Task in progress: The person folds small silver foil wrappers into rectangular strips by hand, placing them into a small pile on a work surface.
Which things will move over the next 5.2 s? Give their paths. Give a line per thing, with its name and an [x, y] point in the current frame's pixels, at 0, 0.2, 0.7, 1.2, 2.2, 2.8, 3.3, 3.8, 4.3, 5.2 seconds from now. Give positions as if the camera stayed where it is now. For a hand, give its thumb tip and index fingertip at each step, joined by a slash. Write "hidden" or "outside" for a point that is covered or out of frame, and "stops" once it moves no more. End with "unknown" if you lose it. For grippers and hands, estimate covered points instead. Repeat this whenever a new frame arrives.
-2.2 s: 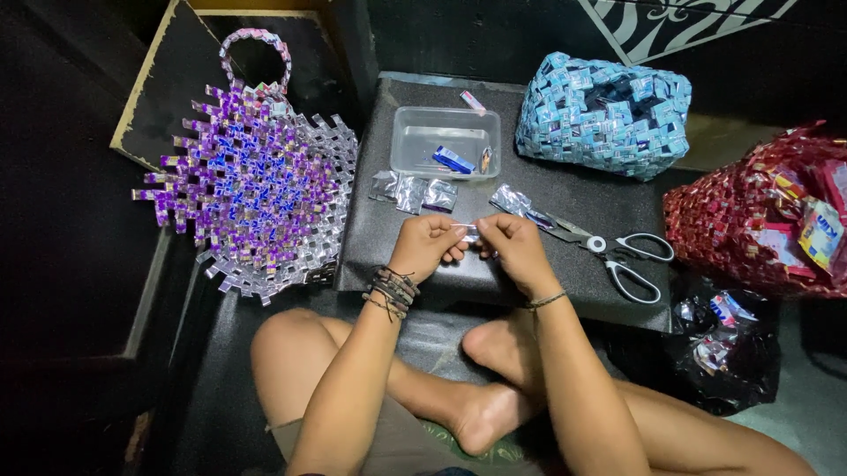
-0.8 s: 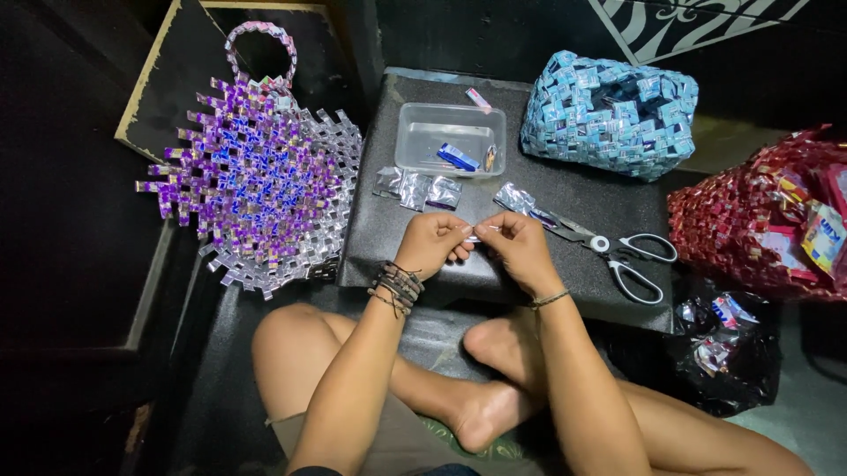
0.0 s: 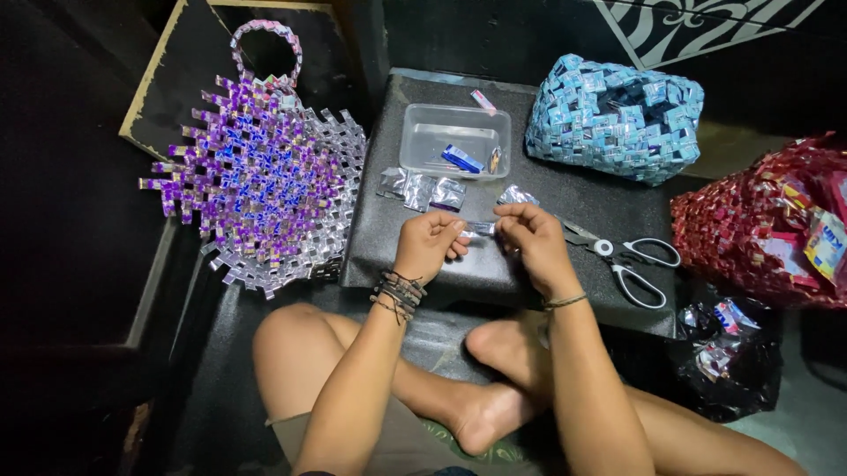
silver and blue foil wrapper: [479, 229] [477, 226] [488, 248] [493, 235] [477, 230] [480, 227] [482, 227] [484, 227] [478, 228] [476, 244]
crinkled silver foil wrapper: [516, 197] [514, 193] [518, 206] [510, 213] stops
left hand: [459, 224]/[463, 227] [459, 223]/[462, 224] [475, 237]/[481, 238] [478, 227]/[481, 229] [469, 214]/[475, 225] [464, 218]/[473, 226] [469, 208]/[481, 239] [474, 220]/[481, 231] [464, 217]/[474, 230] [460, 236]/[468, 246]
right hand: [506, 222]/[499, 212] [528, 220]/[522, 194] [549, 181]/[525, 166] [550, 190]/[537, 177] [489, 222]/[487, 226] [496, 215]/[489, 226] [500, 217]/[490, 225] [496, 218]/[489, 232] [494, 219]/[487, 227] [496, 251]/[492, 238]

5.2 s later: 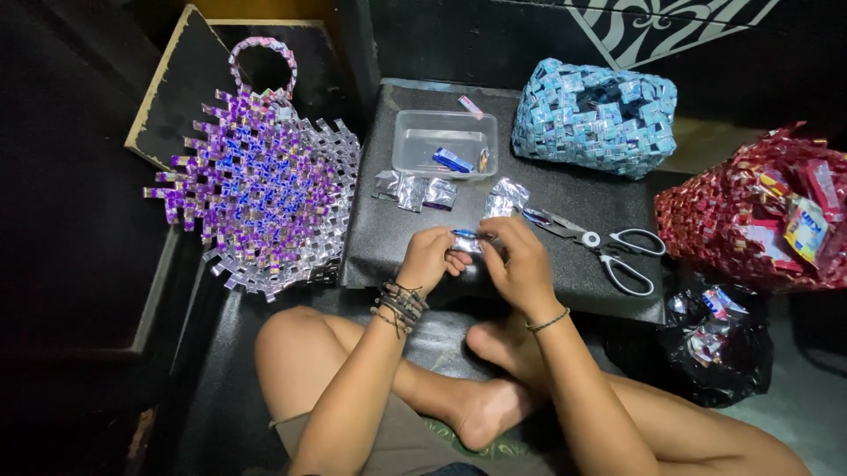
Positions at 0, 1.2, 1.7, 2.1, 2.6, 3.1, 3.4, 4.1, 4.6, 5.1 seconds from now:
silver and blue foil wrapper: [466, 242] [469, 256] [467, 264] [463, 274] [476, 283] [497, 292] [500, 294] [506, 342] [510, 342] [508, 314]
left hand: [450, 236]/[459, 245] [454, 251]/[454, 237] [453, 265]/[457, 245] [450, 260]/[460, 257] [459, 263]/[465, 262] [467, 279]/[483, 281] [470, 284]/[487, 278] [489, 351]/[491, 335] [475, 350]/[484, 335] [500, 315]/[486, 314]
right hand: [484, 247]/[480, 234] [481, 249]/[475, 251] [473, 258]/[472, 269] [478, 275]/[481, 290] [475, 315]/[493, 291] [517, 294]/[518, 269] [520, 291]/[520, 276] [496, 353]/[519, 340] [548, 379]/[539, 362] [522, 319]/[527, 326]

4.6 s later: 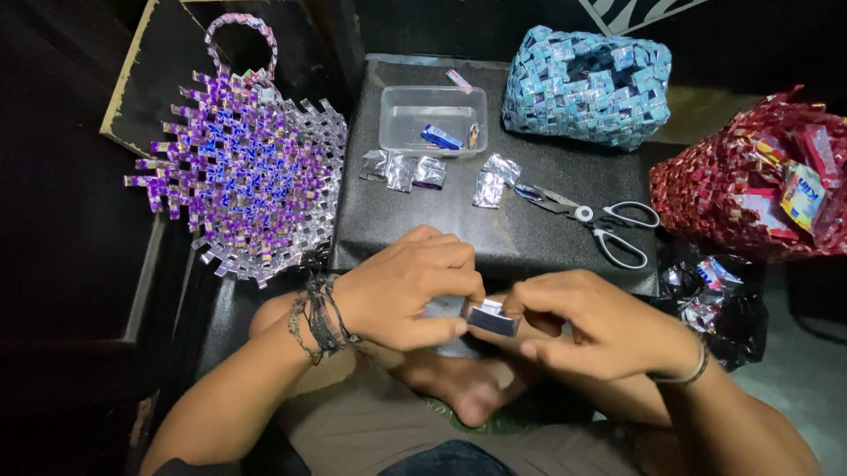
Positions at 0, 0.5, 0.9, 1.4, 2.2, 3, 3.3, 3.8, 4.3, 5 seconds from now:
silver and blue foil wrapper: [494, 317] [491, 289] [494, 258] [487, 248] [481, 254] [469, 259] [473, 257] [473, 251] [477, 257] [481, 269]
left hand: [458, 327]/[468, 311] [482, 290]/[469, 290] [476, 264]/[487, 234] [485, 256]/[483, 249] [460, 244]/[466, 253] [455, 249]/[462, 256] [454, 251]/[460, 255] [456, 256]/[462, 252] [476, 270]/[471, 261] [464, 266]/[471, 256]
right hand: [532, 353]/[523, 336] [506, 294]/[511, 302] [508, 273]/[513, 246] [486, 260]/[486, 242] [504, 241]/[489, 250] [480, 249]/[479, 252] [491, 246]/[481, 253] [491, 261]/[486, 251] [482, 268]/[481, 260] [500, 267]/[492, 257]

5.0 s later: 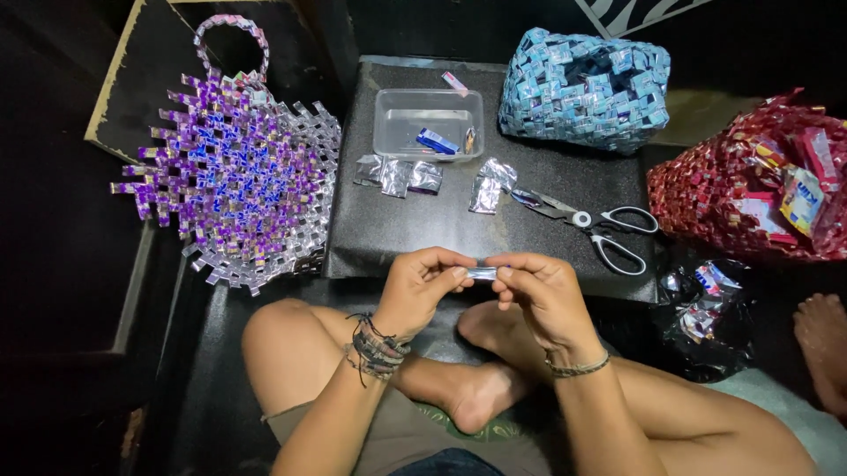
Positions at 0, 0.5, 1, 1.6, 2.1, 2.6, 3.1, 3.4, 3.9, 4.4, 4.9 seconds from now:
silver and blue foil wrapper: [482, 274] [493, 278] [496, 273] [509, 267] [503, 244] [485, 253] [487, 249] [485, 250] [486, 248] [489, 243] [495, 243]
left hand: [464, 271]/[472, 261] [473, 277]/[482, 274] [469, 274]/[481, 265] [492, 268]/[497, 268] [485, 252]/[494, 247] [475, 254]/[481, 249] [466, 254]/[482, 247] [494, 262]/[488, 258] [469, 242]/[470, 254] [478, 246]/[487, 257] [487, 246]/[499, 255]
right hand: [501, 272]/[492, 261] [517, 282]/[509, 278] [525, 284]/[509, 285] [535, 273]/[515, 275] [490, 235]/[490, 240] [488, 234]/[485, 248] [506, 230]/[491, 237] [502, 231]/[493, 240] [513, 232]/[500, 254] [502, 238]/[500, 252] [508, 238]/[505, 249]

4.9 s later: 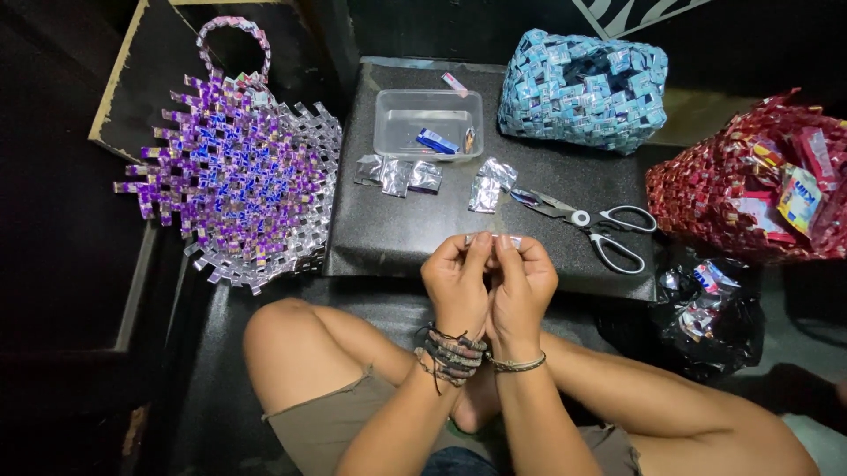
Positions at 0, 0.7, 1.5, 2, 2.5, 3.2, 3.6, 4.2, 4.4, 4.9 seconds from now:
silver and blue foil wrapper: [492, 241] [479, 236] [489, 238] [490, 239] [477, 239] [467, 249] [464, 248] [469, 253] [470, 258] [465, 266]
left hand: [484, 243]/[496, 253] [483, 240]/[499, 248] [468, 237]/[487, 244] [462, 241]/[483, 246] [461, 238]/[484, 242] [452, 244]/[467, 245] [454, 251]/[455, 230] [462, 260]/[463, 235] [463, 261]/[461, 234] [449, 254]/[456, 250]
right hand: [504, 235]/[502, 246] [502, 224]/[495, 241] [507, 231]/[496, 244] [480, 229]/[480, 243] [500, 232]/[484, 246] [482, 254]/[480, 239] [477, 258]/[473, 251] [478, 264]/[477, 262] [475, 265]/[474, 263] [481, 271]/[473, 265]

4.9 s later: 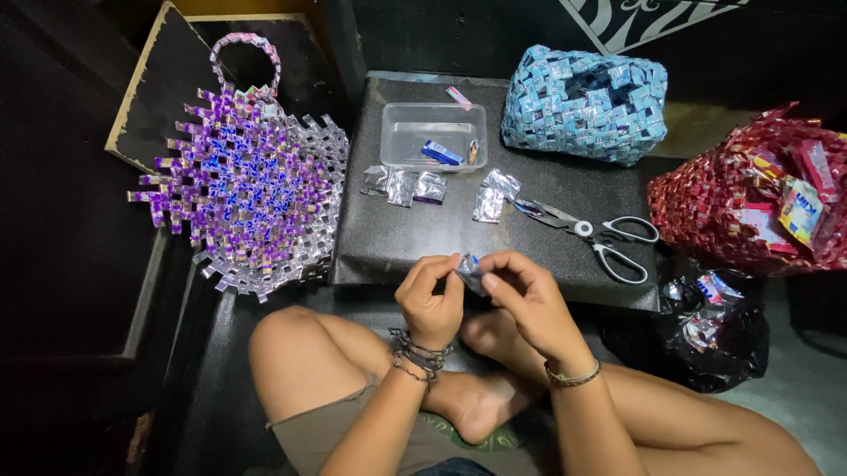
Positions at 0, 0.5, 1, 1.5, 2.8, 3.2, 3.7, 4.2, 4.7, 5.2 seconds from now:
silver and blue foil wrapper: [471, 274] [474, 279] [492, 278] [502, 293] [490, 331] [493, 301] [486, 281] [493, 274] [492, 285] [481, 279]
left hand: [455, 262]/[463, 258] [451, 267]/[454, 270] [471, 272]/[468, 269] [471, 287]/[484, 281] [462, 342]/[455, 328] [476, 303]/[471, 309] [486, 289]/[489, 271] [489, 282]/[490, 268] [485, 286]/[486, 277] [477, 279]/[479, 261]
right hand: [487, 280]/[479, 273] [467, 307]/[472, 265] [509, 283]/[525, 284] [520, 295]/[526, 291] [519, 345]/[518, 345] [506, 310]/[519, 320] [507, 285]/[516, 274] [497, 284]/[504, 265] [499, 296]/[501, 289] [494, 279]/[509, 276]

